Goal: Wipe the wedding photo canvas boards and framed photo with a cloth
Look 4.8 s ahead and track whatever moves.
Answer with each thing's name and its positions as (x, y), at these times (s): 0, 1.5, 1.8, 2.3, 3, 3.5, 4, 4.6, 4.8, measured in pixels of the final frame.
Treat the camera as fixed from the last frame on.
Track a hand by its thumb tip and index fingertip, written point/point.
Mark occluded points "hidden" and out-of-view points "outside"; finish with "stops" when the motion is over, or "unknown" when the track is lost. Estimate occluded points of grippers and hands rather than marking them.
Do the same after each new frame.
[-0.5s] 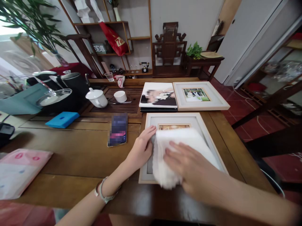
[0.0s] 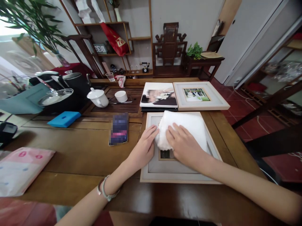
white folded cloth: (183, 131) (189, 124) (180, 160) (189, 134) (195, 182) (202, 116) (207, 129) (200, 128) (199, 122)
right hand: (176, 145)/(167, 133) (180, 135)/(174, 127) (161, 170)/(159, 158) (186, 144)/(171, 131) (203, 203)/(171, 180) (205, 126)/(192, 115) (208, 145)/(194, 134) (202, 134)/(187, 124) (199, 131)/(183, 119)

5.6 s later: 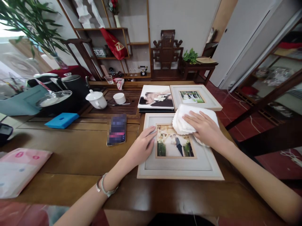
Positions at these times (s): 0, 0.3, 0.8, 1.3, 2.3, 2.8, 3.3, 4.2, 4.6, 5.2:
white folded cloth: (195, 122) (201, 136) (194, 131) (201, 149) (203, 158) (191, 119) (197, 150) (186, 119) (194, 178) (184, 125)
right hand: (195, 129)/(182, 119) (198, 149)/(184, 137) (196, 141)/(179, 132) (224, 167)/(191, 151) (218, 176)/(193, 158) (192, 129)/(181, 117) (212, 169)/(182, 154) (186, 132)/(174, 123) (215, 196)/(178, 181) (183, 139)/(171, 128)

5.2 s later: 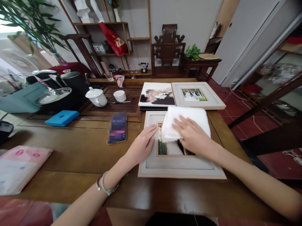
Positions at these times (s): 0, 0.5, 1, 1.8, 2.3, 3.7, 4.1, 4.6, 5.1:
white folded cloth: (186, 124) (189, 150) (174, 179) (172, 115) (188, 115) (207, 132) (199, 137) (192, 119) (193, 134)
right hand: (184, 138)/(172, 126) (187, 165)/(173, 152) (160, 195)/(152, 183) (171, 120)/(163, 111) (188, 126)/(174, 119) (213, 145)/(193, 136) (205, 149)/(184, 141) (198, 130)/(187, 123) (202, 144)/(184, 136)

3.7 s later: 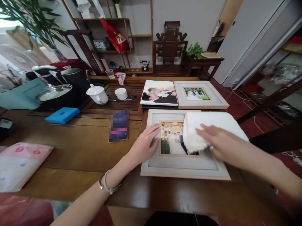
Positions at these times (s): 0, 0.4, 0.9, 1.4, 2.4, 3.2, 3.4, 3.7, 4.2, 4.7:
white folded cloth: (211, 131) (203, 137) (196, 118) (197, 133) (195, 123) (188, 153) (188, 121) (186, 125) (175, 175) (207, 135)
right hand: (218, 145)/(197, 136) (209, 149)/(187, 141) (202, 130)/(190, 122) (206, 143)/(187, 136) (196, 130)/(187, 128) (195, 164)/(176, 153) (188, 130)/(177, 118) (181, 135)/(173, 125) (158, 186)/(152, 171) (215, 145)/(198, 132)

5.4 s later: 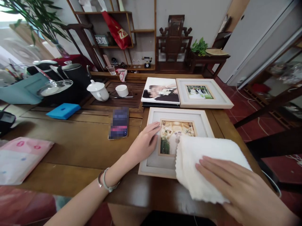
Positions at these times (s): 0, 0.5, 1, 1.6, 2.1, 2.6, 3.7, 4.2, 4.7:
white folded cloth: (211, 166) (183, 112) (182, 114) (216, 170) (204, 114) hidden (196, 130) (191, 159) (187, 142)
right hand: (225, 183)/(197, 166) (180, 119)/(172, 110) (184, 125)/(172, 118) (234, 182)/(198, 164) (205, 124)/(193, 116) unknown

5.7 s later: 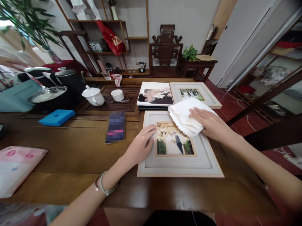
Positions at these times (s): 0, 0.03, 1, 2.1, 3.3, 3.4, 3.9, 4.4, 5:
white folded cloth: (191, 116) (191, 116) (191, 122) (173, 168) (172, 114) (178, 114) (196, 114) (204, 160) (199, 119)
right hand: (204, 125)/(190, 118) (205, 125)/(190, 119) (189, 134)/(183, 125) (169, 189)/(159, 169) (174, 124)/(162, 122) (183, 124)/(169, 121) (195, 122)/(183, 116) (212, 172)/(183, 160) (205, 130)/(190, 121)

